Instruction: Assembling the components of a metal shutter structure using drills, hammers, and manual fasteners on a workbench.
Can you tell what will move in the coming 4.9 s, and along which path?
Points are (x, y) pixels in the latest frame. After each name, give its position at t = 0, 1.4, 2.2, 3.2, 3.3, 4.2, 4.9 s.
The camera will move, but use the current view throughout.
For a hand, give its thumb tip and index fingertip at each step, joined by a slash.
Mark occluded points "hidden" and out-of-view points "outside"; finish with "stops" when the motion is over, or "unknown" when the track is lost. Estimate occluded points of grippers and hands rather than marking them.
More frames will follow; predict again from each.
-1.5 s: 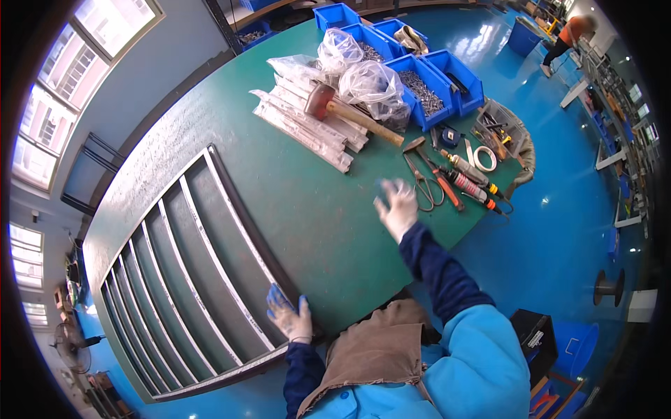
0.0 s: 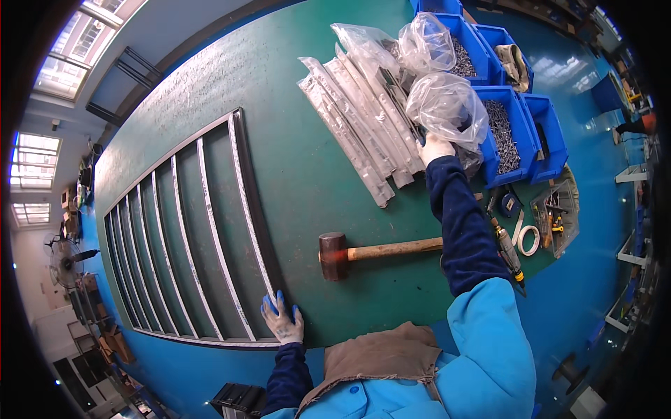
steel friction hinge: hidden hidden (397, 222) (340, 291) (343, 286) (382, 273) (382, 273)
steel friction hinge: hidden hidden (403, 212) (335, 259) (350, 254) (367, 250) (367, 250)
clear plastic sleeve: hidden hidden (380, 184) (284, 277) (277, 282) (504, 272) (560, 206)
left hand: (294, 309)/(279, 293) (358, 248)/(335, 223) (335, 294)/(327, 277) (281, 318)/(294, 310) (274, 325)/(284, 314) (484, 333)/(484, 319) (506, 310)/(501, 292)
right hand: (416, 142)/(430, 138) (433, 163)/(439, 128) (402, 273)/(401, 252) (389, 344)/(380, 322) (395, 335)/(387, 313) (520, 300)/(520, 285) (570, 208)/(569, 205)

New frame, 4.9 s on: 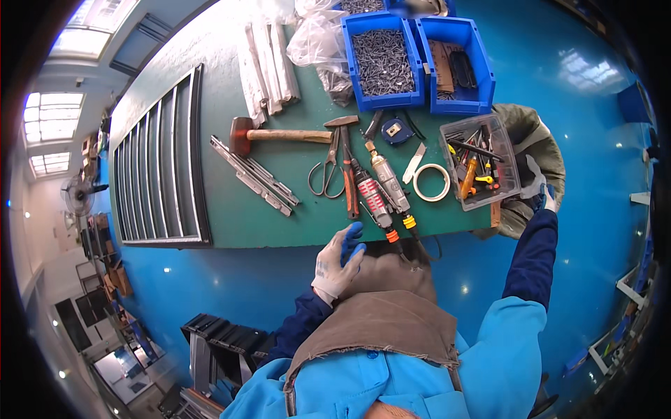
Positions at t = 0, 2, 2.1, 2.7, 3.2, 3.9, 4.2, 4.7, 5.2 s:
metal shutter frame with bars: (157, 173) (157, 173) (157, 173) (163, 189) (164, 214) stops
steel friction hinge: (252, 181) (214, 196) (214, 191) (230, 211) (214, 251) (207, 262) (211, 253) (207, 250) (206, 250)
left hand: (362, 251)/(356, 225) (208, 245)/(198, 226) (207, 245)/(198, 227) (196, 258)/(196, 243) (207, 253)/(216, 244) (201, 261)/(205, 255) (200, 253)/(206, 239) (203, 224)/(207, 213) (201, 218)/(204, 212)
right hand: (544, 184)/(546, 182) (246, 230)/(247, 216) (249, 222)/(251, 208) (269, 258)/(269, 250) (225, 286)/(233, 273) (221, 295)/(225, 282) (223, 292)/(223, 285) (217, 300)/(219, 293) (214, 304)/(215, 295)

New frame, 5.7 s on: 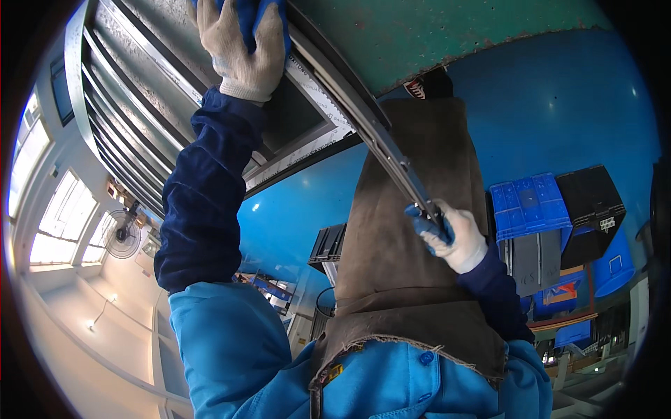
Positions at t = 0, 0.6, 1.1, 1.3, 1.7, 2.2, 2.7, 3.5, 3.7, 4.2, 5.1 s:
steel friction hinge: (356, 110) (359, 112) (377, 99) (358, 124) (364, 125) (370, 129) (359, 120) (359, 131) (364, 108) (334, 101) (380, 141)
right hand: (428, 220)/(417, 212) (421, 226)/(416, 206) (442, 202)/(426, 190) (433, 212)/(422, 195) (421, 228)/(414, 208) (411, 223)/(408, 205) (402, 216)/(403, 197) unknown

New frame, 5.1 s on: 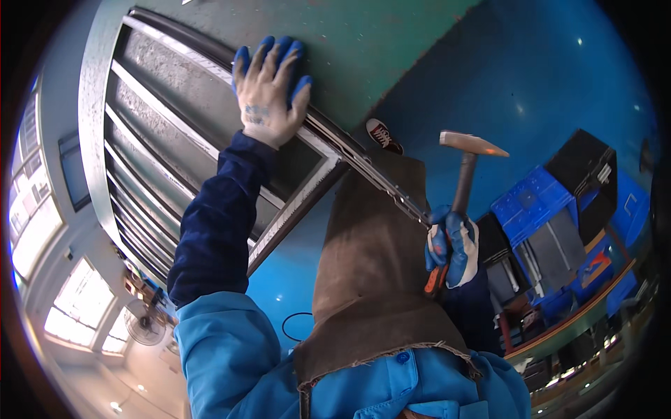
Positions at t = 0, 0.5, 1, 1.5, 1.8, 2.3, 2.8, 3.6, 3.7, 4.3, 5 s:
metal shutter frame with bars: (173, 157) (173, 157) (173, 157) (173, 157) (173, 157) (173, 157) (173, 157) (176, 162) (178, 156) (172, 183) (203, 219)
steel friction hinge: (341, 147) (347, 138) (342, 123) (318, 112) (300, 102) (293, 99) (291, 101) (270, 97) (270, 97) (270, 97) (341, 105)
small hammer with orange and black handle: (459, 199) (448, 287) (402, 260) (414, 265) (399, 250) (367, 224) (365, 219) (434, 171) (446, 163) outside outside
left hand: (304, 80)/(298, 48) (291, 71)/(295, 42) (293, 71)/(298, 44) (291, 67)/(295, 40) (296, 72)/(302, 45) (298, 74)/(303, 45) (299, 75)/(304, 47) (289, 89)/(262, 60) (295, 101)/(271, 72) (324, 133)/(308, 105) (237, 133)/(197, 133)
right hand: (457, 223)/(432, 222) (449, 286)/(430, 287) (400, 272)/(383, 281) (403, 261)/(385, 268) (381, 247)/(365, 257) (355, 226)/(343, 240) (353, 219)/(342, 234) (418, 191)/(414, 188) (429, 184)/(426, 181) outside (209, 25)/(223, 13)

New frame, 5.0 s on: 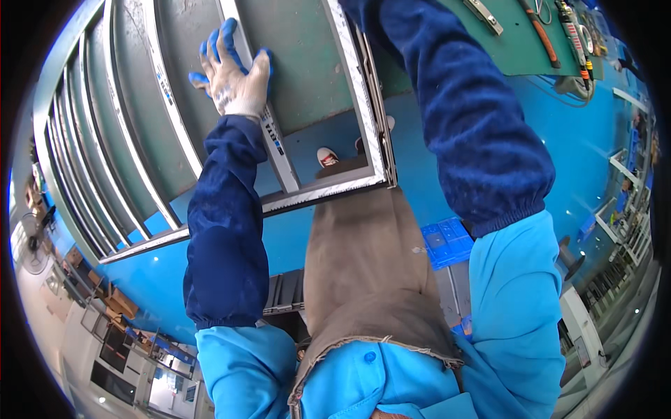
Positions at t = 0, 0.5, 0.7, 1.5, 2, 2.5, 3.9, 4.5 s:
metal shutter frame with bars: (168, 115) (151, 143) stops
steel friction hinge: (372, 89) (436, 238) (440, 280) (439, 274) (442, 264) (443, 275) (331, 278) (332, 287)
left hand: (274, 48)/(238, 19) (283, 41)/(253, 11) (282, 43)/(254, 12) (283, 41)/(255, 11) (283, 41)/(253, 11) (279, 33)/(248, 6) (355, 116)/(338, 80) (322, 103)/(310, 82)

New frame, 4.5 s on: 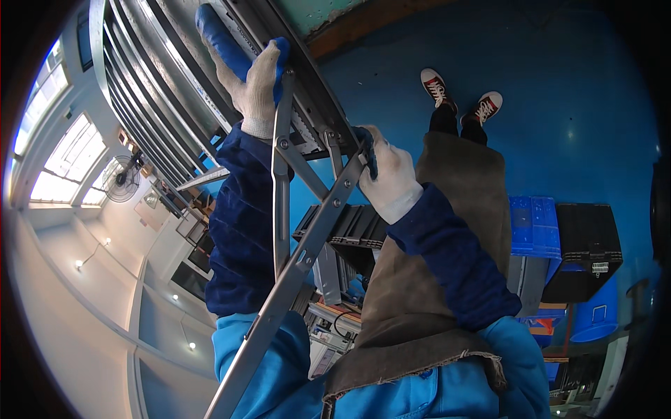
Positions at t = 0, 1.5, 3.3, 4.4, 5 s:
steel friction hinge: (304, 257) (294, 248) (291, 246) (298, 241) (297, 245)

